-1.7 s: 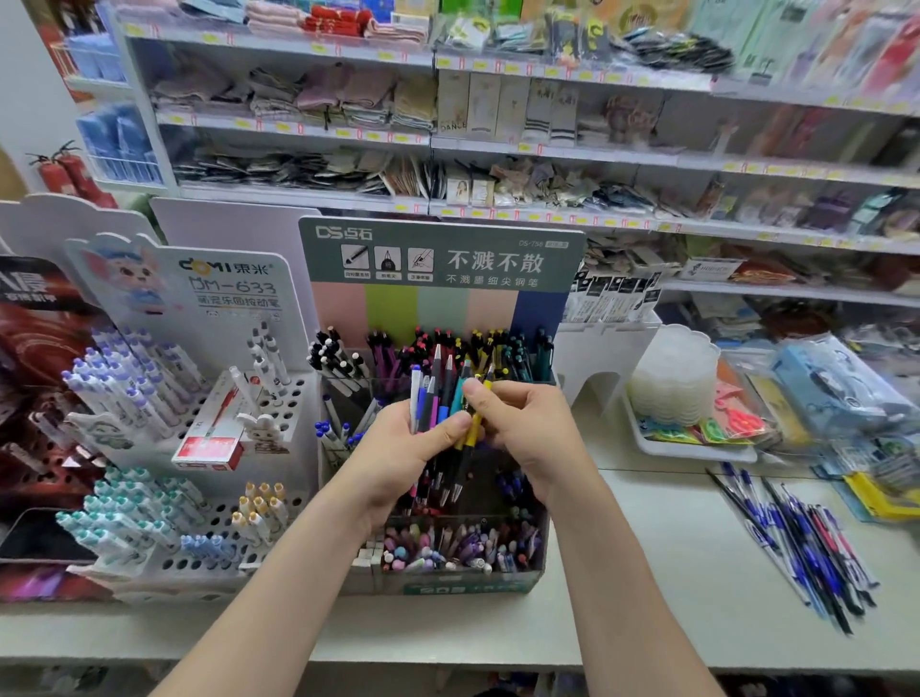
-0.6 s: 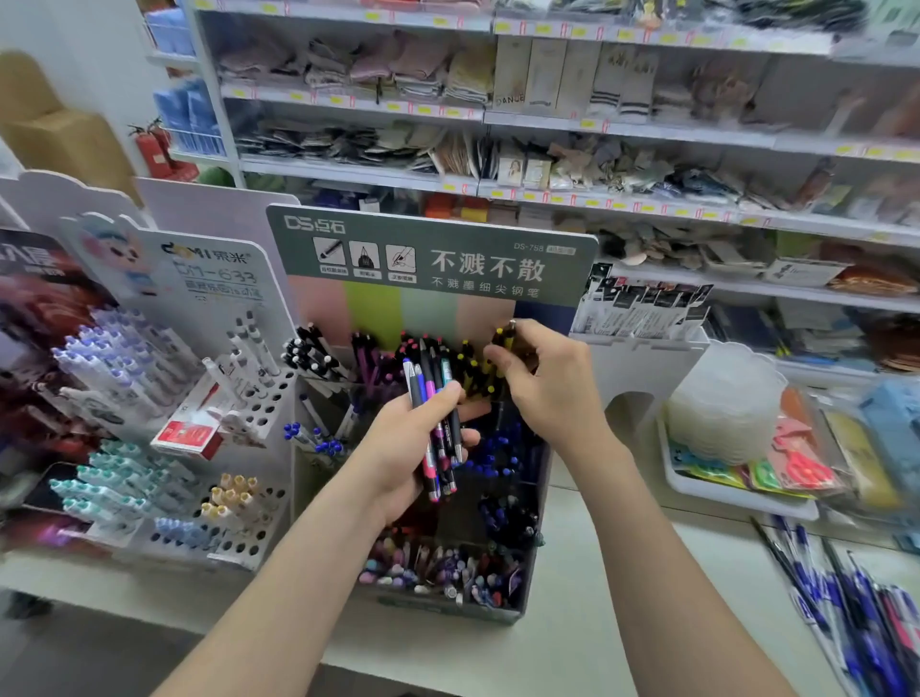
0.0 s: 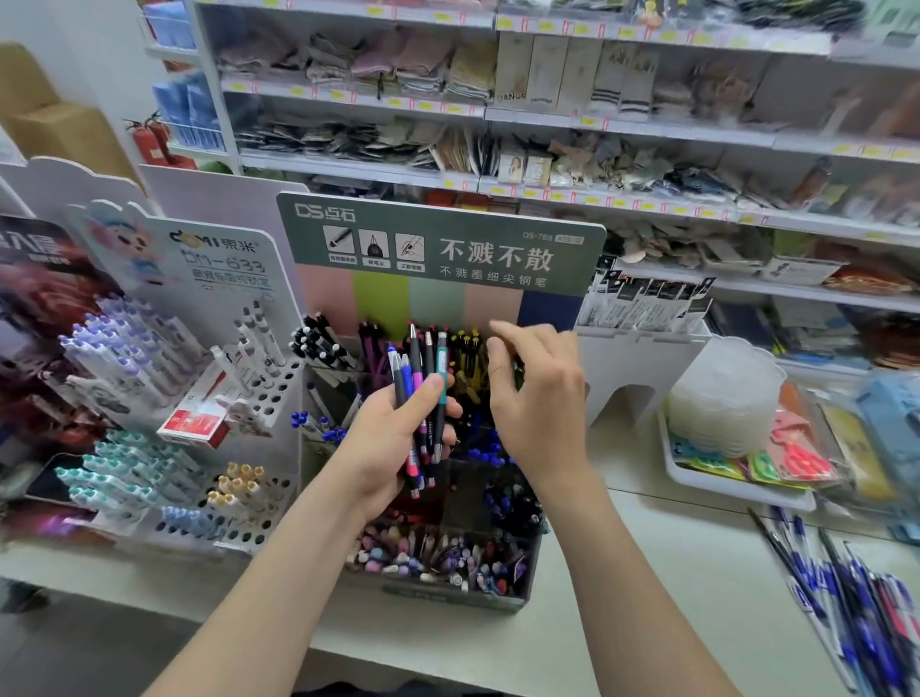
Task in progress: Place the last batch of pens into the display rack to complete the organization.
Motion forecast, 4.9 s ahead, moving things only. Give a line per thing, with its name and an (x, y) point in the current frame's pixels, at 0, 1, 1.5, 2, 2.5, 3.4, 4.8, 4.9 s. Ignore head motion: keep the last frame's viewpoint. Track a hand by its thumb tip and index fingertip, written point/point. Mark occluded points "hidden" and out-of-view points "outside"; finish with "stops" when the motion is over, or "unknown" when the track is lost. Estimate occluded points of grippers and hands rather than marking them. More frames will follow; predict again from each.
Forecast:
bunch of assorted colored pens: (418, 410) (413, 449) (397, 456) (358, 448) (367, 451) (410, 475) (343, 426) (343, 427)
teal pen: (440, 395) (540, 369) hidden hidden hidden hidden hidden hidden
black pen with blue grip: hidden (438, 443) (425, 458) (420, 403) (492, 427) (523, 435) hidden hidden
red and black pens: hidden hidden hidden hidden (354, 472) (407, 491) (363, 424) (362, 424)
magenta and black pen: hidden hidden hidden (366, 436) (379, 434) (420, 458) (348, 400) (349, 397)
left hand: (438, 377)/(450, 387) (427, 409)/(453, 409) (427, 430)/(447, 434) (366, 384)/(405, 438) (371, 398)/(416, 426) (419, 422)/(453, 442) (355, 421)/(376, 410) (354, 422)/(376, 410)
right hand: (501, 341)/(496, 330) (537, 372)/(541, 345) (436, 401)/(423, 414) (424, 405)/(402, 386) (491, 431)/(489, 409) (534, 438)/(535, 422) (361, 435)/(363, 410) (358, 438)/(356, 414)

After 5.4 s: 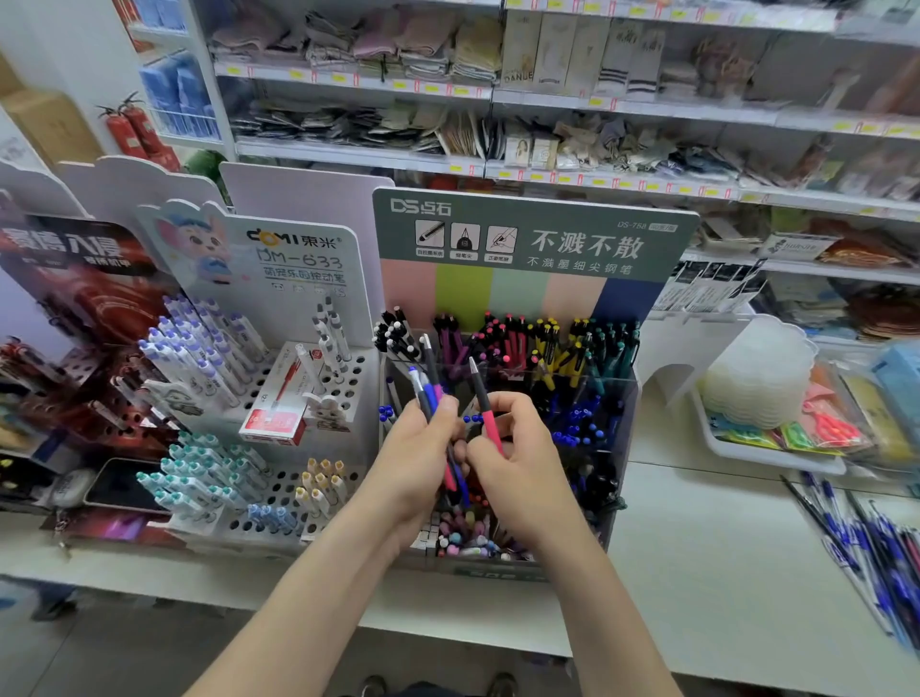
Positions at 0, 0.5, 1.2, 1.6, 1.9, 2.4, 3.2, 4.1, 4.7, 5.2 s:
bunch of assorted colored pens: (436, 410) (428, 400) (459, 405) (453, 408) (454, 414) (449, 425) (486, 427) (421, 405) (433, 396) (460, 391)
red and black pens: (487, 417) (463, 414) (514, 351) (503, 353) hidden hidden hidden hidden hidden hidden
blue pen with silver tip: (436, 410) (450, 410) (469, 409) (467, 414) (466, 417) (544, 371) hidden hidden hidden hidden
magenta and black pen: (438, 391) hidden hidden hidden hidden (459, 411) (503, 417) (489, 333) (455, 351) hidden
yellow and black pen: hidden hidden hidden hidden hidden hidden hidden (434, 412) (448, 408) (493, 378)
white pen with blue end: hidden hidden (452, 412) (446, 416) (444, 419) (439, 439) (474, 434) (412, 384) (424, 375) (461, 377)
left hand: (451, 395)/(462, 414) (440, 369)/(468, 400) (467, 397)/(474, 380) (468, 403)/(472, 377) (467, 408)/(479, 382) (458, 429)/(476, 423) (494, 424)/(513, 406) (421, 411)/(429, 393) (442, 389)/(449, 371) (471, 396)/(482, 385)
right hand: (469, 435)/(471, 409) (465, 421)/(457, 382) (529, 352)/(546, 364) (516, 343)/(500, 339) (480, 348)/(482, 362) (551, 373)/(540, 372) (558, 412)/(558, 401) (524, 349)/(505, 335) (479, 358)/(467, 320) (480, 365)/(487, 379)

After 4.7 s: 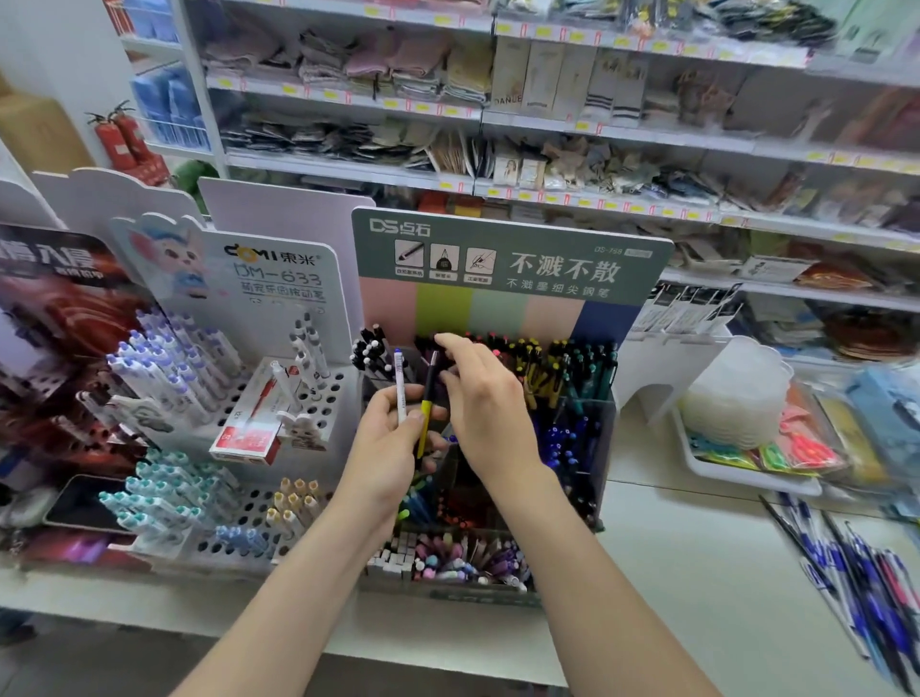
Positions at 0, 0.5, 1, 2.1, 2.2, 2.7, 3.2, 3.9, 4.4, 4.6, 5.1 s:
bunch of assorted colored pens: (410, 417) (437, 412) hidden hidden hidden hidden hidden hidden hidden hidden hidden
yellow and black pen: (424, 428) (470, 399) (577, 374) hidden hidden hidden hidden hidden hidden hidden hidden
purple and black pen: hidden hidden (469, 433) (469, 444) (465, 442) (470, 430) (484, 336) hidden hidden hidden hidden
white pen with blue end: (401, 395) (439, 398) (465, 404) (470, 424) (449, 408) (434, 403) (408, 375) (448, 390) (433, 430) hidden hidden
left hand: (419, 409)/(426, 391) (448, 417)/(459, 406) (456, 431)/(475, 417) (456, 447)/(463, 432) (437, 437)/(447, 422) (424, 407)/(428, 399) (396, 396)/(401, 388) (402, 422)/(414, 389) (408, 440)/(420, 429) (404, 438)/(420, 417) (416, 443)/(436, 417)
right hand: (458, 378)/(446, 339) (458, 386)/(465, 399) (586, 387)/(587, 384) (511, 437)/(509, 421) (494, 450)/(497, 430) (485, 444)/(490, 434) (496, 329)/(504, 313) (489, 364)/(475, 363) (447, 439)/(443, 414) (433, 450)/(432, 415) (477, 440)/(468, 403)

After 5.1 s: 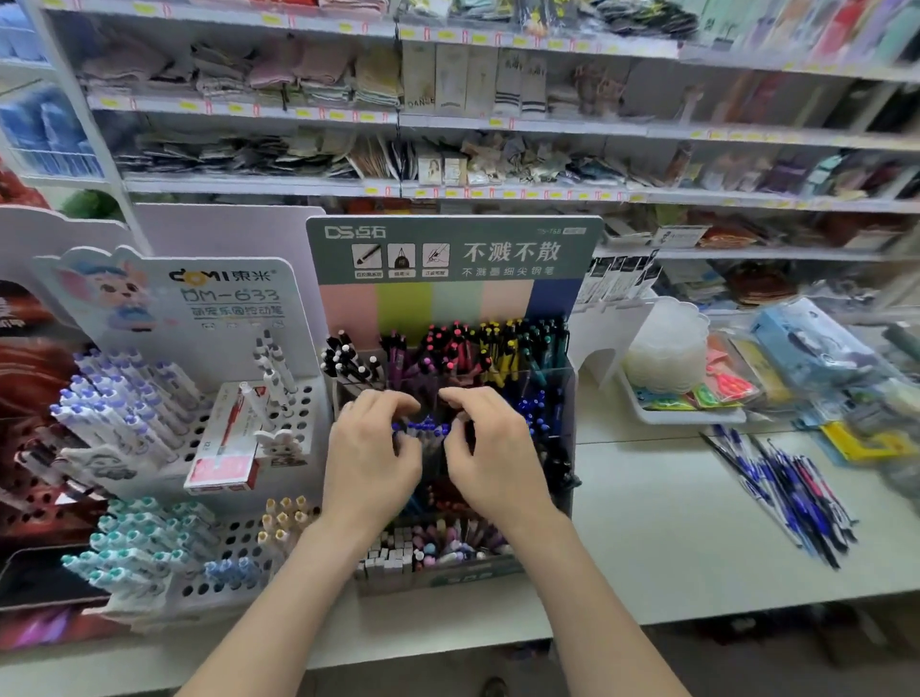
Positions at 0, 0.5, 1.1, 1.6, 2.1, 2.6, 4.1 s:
bunch of blue, black and white pens: (750, 474) (750, 474) (750, 474) (750, 475) (740, 488) (723, 497) (711, 487)
left hand: (401, 436)/(416, 407) (637, 490)/(653, 495) (762, 496)/(753, 474) (720, 471)/(752, 440) (710, 476)/(731, 460) (688, 493)/(695, 462) (701, 512)/(704, 507)
right hand: (459, 421)/(445, 389) (655, 480)/(637, 468) (796, 498)/(796, 500) (773, 547)/(785, 517) (752, 545)/(769, 519) (751, 546)/(757, 507) (734, 490)/(712, 475)

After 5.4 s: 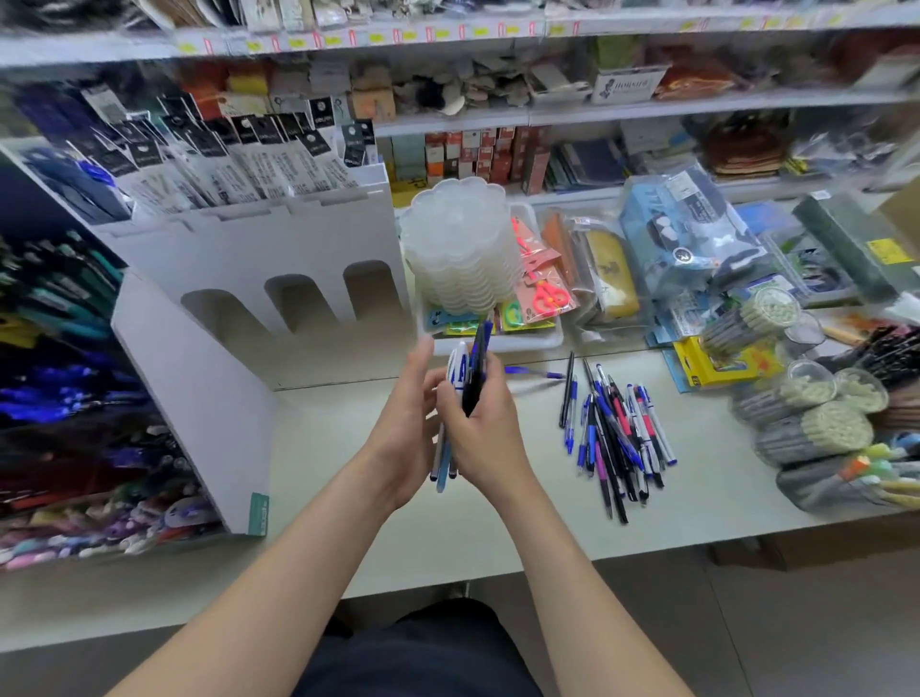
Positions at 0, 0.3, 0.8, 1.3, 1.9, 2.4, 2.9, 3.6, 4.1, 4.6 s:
bunch of blue, black and white pens: (460, 402) (451, 441) (424, 398) (421, 371) (397, 376) (365, 393) (260, 476) outside outside outside
clear pen with blue cap: (529, 372) (529, 372) (529, 372) (522, 367) (460, 327) (334, 363) outside hidden hidden hidden
left hand: (442, 342)/(485, 377) (477, 400)/(486, 413) (415, 348)/(431, 363) (443, 364)/(446, 367) (412, 358)/(421, 360) (381, 368)/(403, 372) (297, 451)/(321, 445) outside outside outside
right hand: (442, 386)/(458, 355) (423, 439)/(484, 360) (498, 399)/(472, 414) (490, 396)/(481, 391) (462, 393)/(477, 364) (391, 393)/(401, 415) (269, 419)/(285, 389) outside outside outside

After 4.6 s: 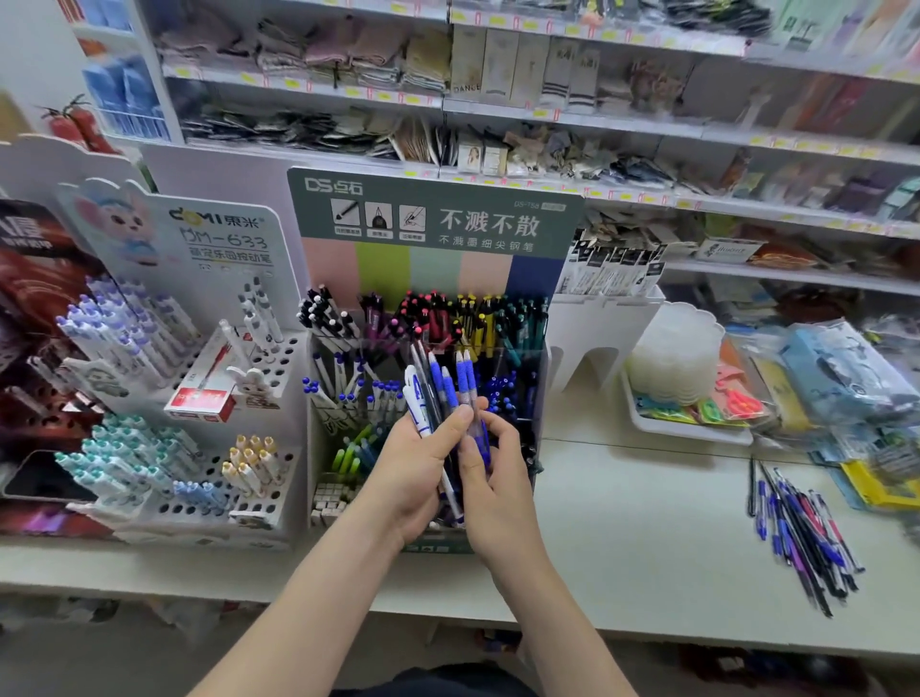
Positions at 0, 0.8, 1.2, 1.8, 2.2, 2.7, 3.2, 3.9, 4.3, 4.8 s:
bunch of blue, black and white pens: (441, 417) (436, 413) (418, 403) (416, 407) (434, 414) (444, 408) (410, 401) (370, 391) (366, 423) (399, 398)
clear pen with blue cap: (473, 402) (507, 401) hidden hidden hidden hidden hidden hidden hidden hidden
small bunch of blue pens: (464, 402) (502, 404) (480, 386) (473, 397) (468, 392) hidden hidden hidden hidden hidden
black pens with gray tips: hidden (436, 375) (423, 368) (420, 370) (440, 392) (468, 392) (512, 343) (434, 371) hidden hidden
blue and black pen: hidden hidden hidden hidden hidden hidden hidden hidden (379, 429) (434, 387)
left hand: (465, 412)/(474, 401) (455, 403)/(462, 404) (433, 398)/(442, 389) (434, 391)/(440, 394) (416, 367)/(448, 385) (462, 388)/(474, 396) (427, 394)/(430, 403) (395, 394)/(398, 383) (370, 398)/(390, 383) (405, 371)/(416, 355)
right hand: (466, 432)/(474, 410) (542, 418)/(536, 423) (490, 382)/(485, 358) (480, 404)/(466, 363) (489, 384)/(482, 370) (466, 365)/(459, 376) (525, 336)/(503, 340) (450, 373)/(442, 362) (417, 371)/(418, 347) (450, 399)/(443, 402)

